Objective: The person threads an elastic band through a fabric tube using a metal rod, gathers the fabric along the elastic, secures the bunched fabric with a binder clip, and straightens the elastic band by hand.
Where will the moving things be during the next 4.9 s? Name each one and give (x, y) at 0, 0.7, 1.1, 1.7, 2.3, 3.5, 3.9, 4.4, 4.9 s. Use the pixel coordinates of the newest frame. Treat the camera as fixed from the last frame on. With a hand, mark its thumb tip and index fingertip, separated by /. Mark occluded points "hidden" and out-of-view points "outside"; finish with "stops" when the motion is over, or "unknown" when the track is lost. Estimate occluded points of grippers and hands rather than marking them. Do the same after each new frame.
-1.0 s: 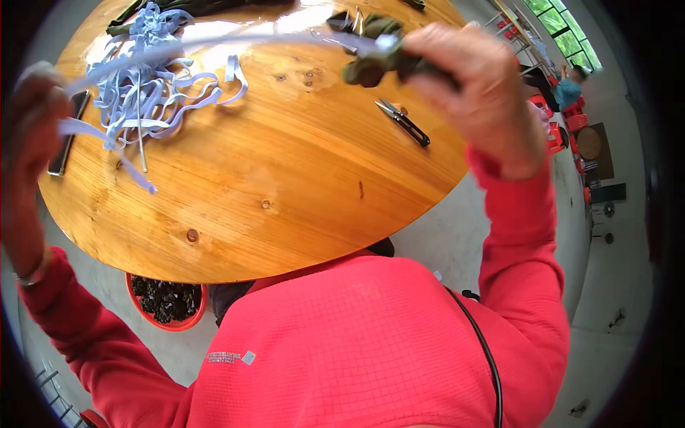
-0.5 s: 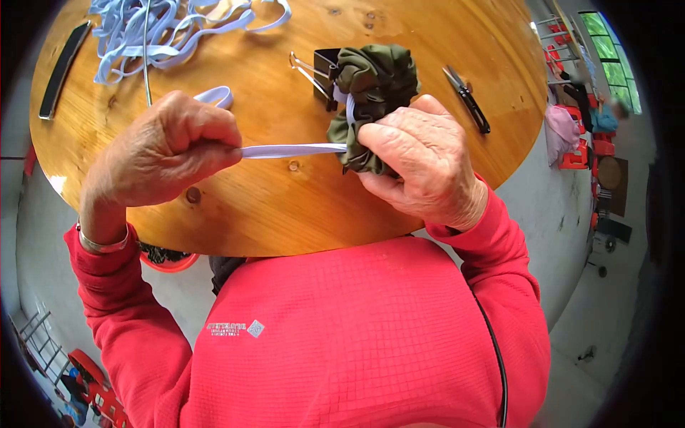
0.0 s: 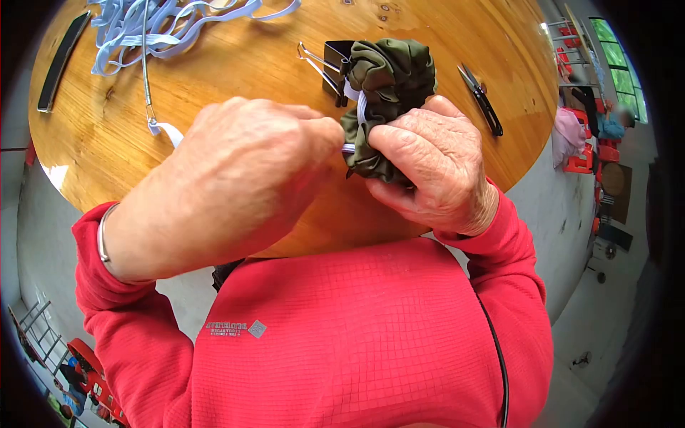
olive green fabric tube: (390, 96) (390, 101) (393, 99) (414, 94) (387, 113) (451, 82) stops
pale lavender elastic band: (348, 148) (369, 151) (329, 157) (290, 158) (305, 197) (289, 196) (289, 196) (290, 183) (290, 186)
black binder clip: (337, 68) (325, 74) (330, 87) (356, 99) (332, 118) (415, 99) stops
left hand: (301, 171)/(323, 143) (365, 152)/(344, 182) (294, 151)/(280, 186) (208, 174)/(211, 202) (262, 220)/(254, 227) (171, 149)/(190, 114) (156, 128)/(184, 89) (155, 118)/(162, 106) (171, 151)/(175, 144)
right hand: (373, 167)/(380, 144) (398, 169)/(386, 144) (408, 161)/(402, 138) (438, 132)/(430, 103) (412, 169)/(411, 141) (465, 147)/(481, 127) (390, 161)/(388, 144) (411, 172)/(413, 173) (412, 175)/(413, 176)

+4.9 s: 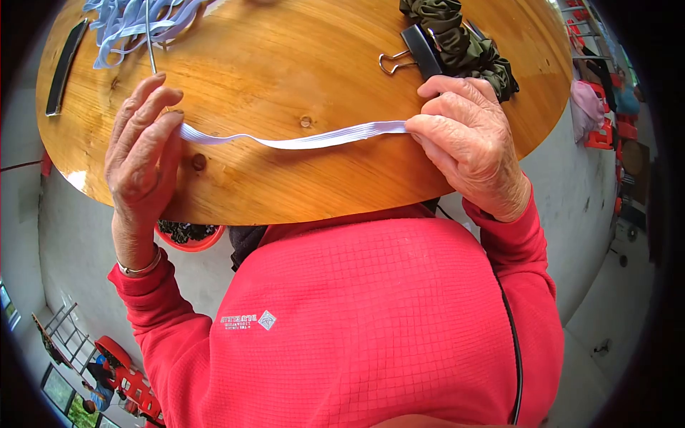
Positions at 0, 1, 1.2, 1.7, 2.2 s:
pale lavender elastic band: (294, 143) (311, 163) (306, 151) (278, 149) (293, 168)
thin metal threading rod: (149, 34) (150, 68) (157, 75) (154, 87) (158, 86)
left hand: (174, 123)/(176, 114) (223, 157)/(229, 135) (217, 168)/(215, 157) (183, 167)/(180, 160) (153, 157)/(147, 131)
right hand: (426, 127)/(427, 126) (409, 133)/(413, 117) (410, 134)/(416, 123) (415, 128)/(419, 122) (430, 123)/(433, 111)

